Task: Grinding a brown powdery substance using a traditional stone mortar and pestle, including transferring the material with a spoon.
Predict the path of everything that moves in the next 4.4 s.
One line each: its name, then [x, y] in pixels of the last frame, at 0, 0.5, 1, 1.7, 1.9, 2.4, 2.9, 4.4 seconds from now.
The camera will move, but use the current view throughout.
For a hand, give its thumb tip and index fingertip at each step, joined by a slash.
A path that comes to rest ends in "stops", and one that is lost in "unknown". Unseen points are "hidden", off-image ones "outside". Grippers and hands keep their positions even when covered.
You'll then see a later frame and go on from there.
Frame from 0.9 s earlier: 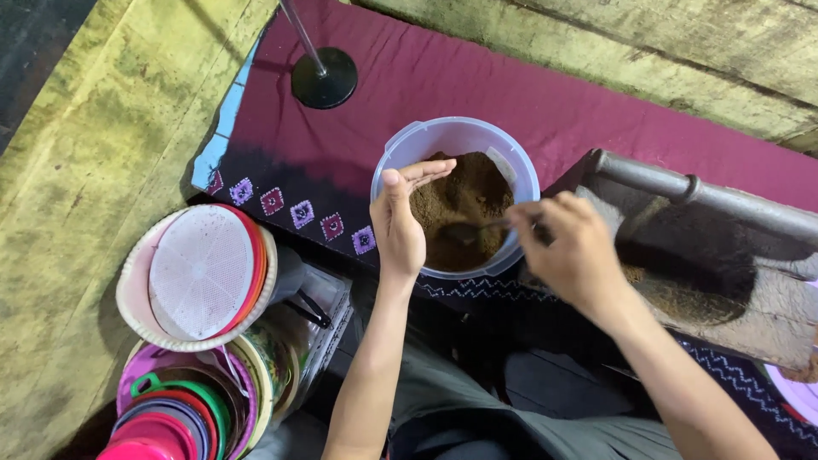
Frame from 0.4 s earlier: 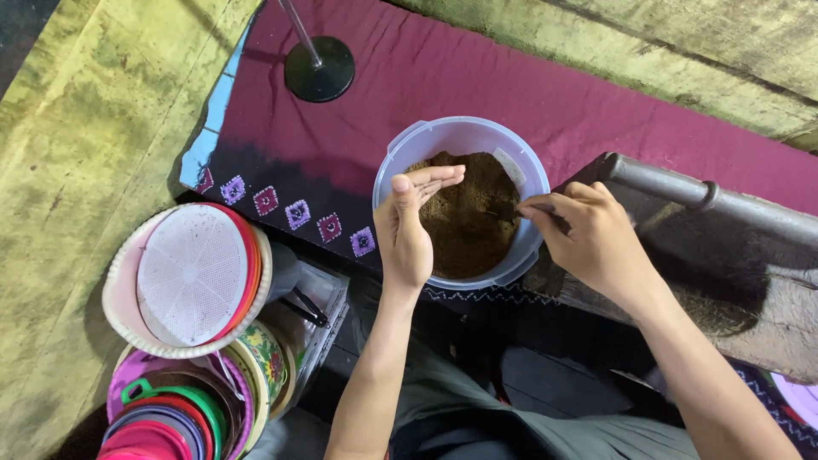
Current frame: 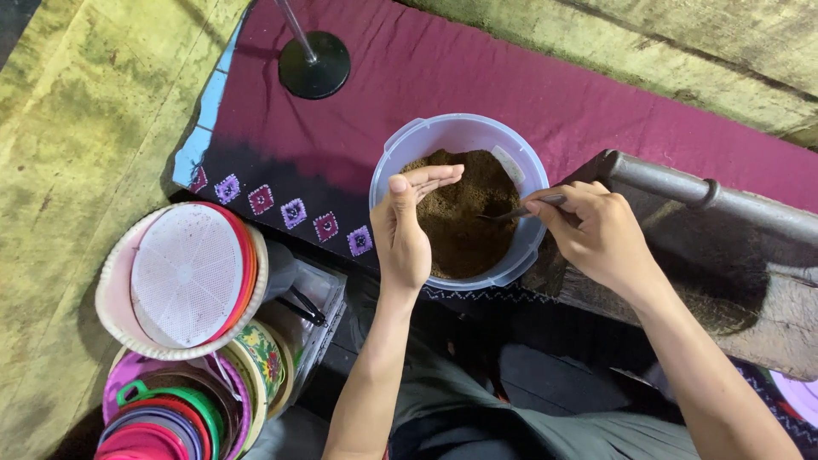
metal spoon: [521, 211] [525, 209] [535, 207] [540, 212] [540, 212] [544, 209] [543, 212] outside
left hand: [391, 175]/[455, 170] [397, 177]/[459, 171] [400, 177]/[459, 174] [400, 175]/[459, 173] [400, 177]/[459, 173] [401, 177]/[460, 174] [401, 180]/[460, 177] [695, 197]/outside
right hand: [534, 209]/[528, 206] [542, 204]/[533, 202] [570, 184]/[562, 184] [574, 191]/[565, 188] [574, 189]/[568, 189] [583, 186]/[578, 184] [581, 188]/[576, 187] outside

